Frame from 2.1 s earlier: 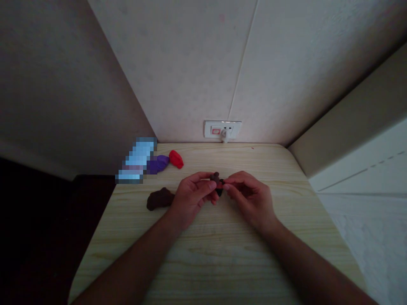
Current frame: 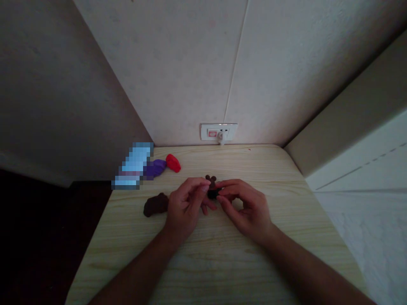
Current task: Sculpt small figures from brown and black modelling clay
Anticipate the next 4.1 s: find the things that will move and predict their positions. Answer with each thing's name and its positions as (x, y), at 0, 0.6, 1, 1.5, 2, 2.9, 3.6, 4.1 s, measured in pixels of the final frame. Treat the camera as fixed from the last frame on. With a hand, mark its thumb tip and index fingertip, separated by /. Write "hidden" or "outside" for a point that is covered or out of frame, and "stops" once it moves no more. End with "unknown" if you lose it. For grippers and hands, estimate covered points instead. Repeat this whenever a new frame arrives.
small brown clay figure: (211, 182) (213, 184) (211, 183) (211, 185) (215, 190) stops
left hand: (209, 186)/(209, 185) (215, 191)/(215, 179) (219, 193)/(213, 178) (220, 194)/(213, 180) (222, 198)/(218, 184) (219, 197)/(215, 181) (219, 199)/(216, 182) (219, 200)/(217, 183)
right hand: (221, 198)/(219, 200) (221, 195)/(219, 194) (221, 195)/(217, 194) (222, 195)/(220, 196) (223, 200)/(226, 202) (222, 200)/(220, 200) (221, 202)/(221, 205) (223, 209)/(225, 211)

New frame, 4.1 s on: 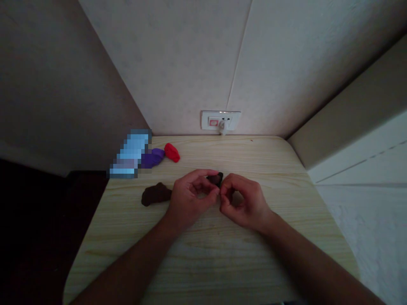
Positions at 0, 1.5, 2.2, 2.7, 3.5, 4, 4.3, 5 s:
small brown clay figure: (214, 180) (211, 174) (207, 172) (206, 170) (211, 174) (211, 174) (208, 172) (206, 171)
left hand: (219, 191)/(217, 173) (219, 185)/(212, 168) (216, 181)/(209, 165) (215, 181)/(208, 165) (218, 184)/(212, 168) (219, 186)/(212, 168) (218, 183)/(210, 167) (215, 180)/(207, 165)
right hand: (223, 200)/(225, 201) (222, 186)/(221, 190) (222, 184)/(228, 180) (225, 173)/(226, 184) (220, 186)/(217, 187) (230, 177)/(230, 180) (224, 179)/(228, 177) (229, 169)/(227, 180)

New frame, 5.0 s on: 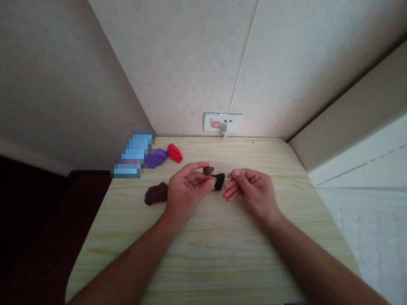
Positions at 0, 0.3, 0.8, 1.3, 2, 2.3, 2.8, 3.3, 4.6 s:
small brown clay figure: (208, 171) (208, 171) (210, 171) (209, 172) (216, 177) (219, 179) (227, 173) (232, 174) (213, 175)
left hand: (217, 181)/(209, 165) (218, 183)/(210, 165) (220, 184)/(210, 165) (220, 185)/(212, 167) (218, 188)/(221, 172) (218, 190)/(226, 176) (217, 191)/(219, 176) (213, 175)/(214, 176) (212, 174)/(218, 177)
right hand: (232, 169)/(229, 181) (233, 171)/(231, 187) (221, 185)/(218, 183) (221, 184)/(219, 187) (221, 186)/(225, 183) (224, 187)/(225, 189) (230, 181)/(233, 186) (233, 183)/(238, 189) (229, 176)/(228, 182)

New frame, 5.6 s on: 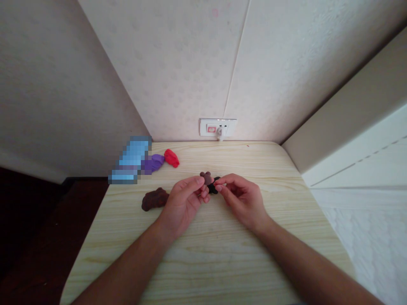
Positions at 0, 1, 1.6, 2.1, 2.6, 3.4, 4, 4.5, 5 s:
right hand: (217, 187)/(215, 185) (214, 190)/(220, 190) (216, 190)/(214, 186) (220, 185)/(219, 194) (213, 193)/(219, 191) (215, 189)/(216, 184) (214, 191)/(221, 190) (221, 184)/(215, 187) (213, 193)/(218, 190)

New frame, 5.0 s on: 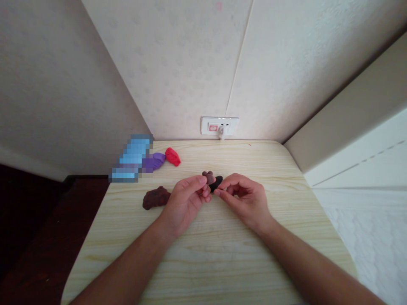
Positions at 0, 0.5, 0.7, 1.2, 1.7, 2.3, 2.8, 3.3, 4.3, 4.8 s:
right hand: (215, 192)/(220, 190) (219, 185)/(219, 189) (218, 187)/(216, 183) (219, 185)/(218, 186) (216, 190)/(220, 187) (216, 192)/(215, 185) (224, 178)/(224, 191) (224, 179)/(219, 189) (218, 185)/(216, 181) (222, 180)/(223, 188)

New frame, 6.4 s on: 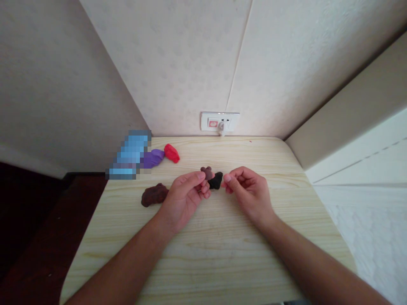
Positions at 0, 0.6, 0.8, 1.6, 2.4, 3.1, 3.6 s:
right hand: (223, 176)/(226, 182) (229, 170)/(224, 183) (231, 169)/(227, 187) (228, 169)/(225, 187) (223, 175)/(227, 177) (222, 176)/(223, 175) (221, 177)/(225, 180)

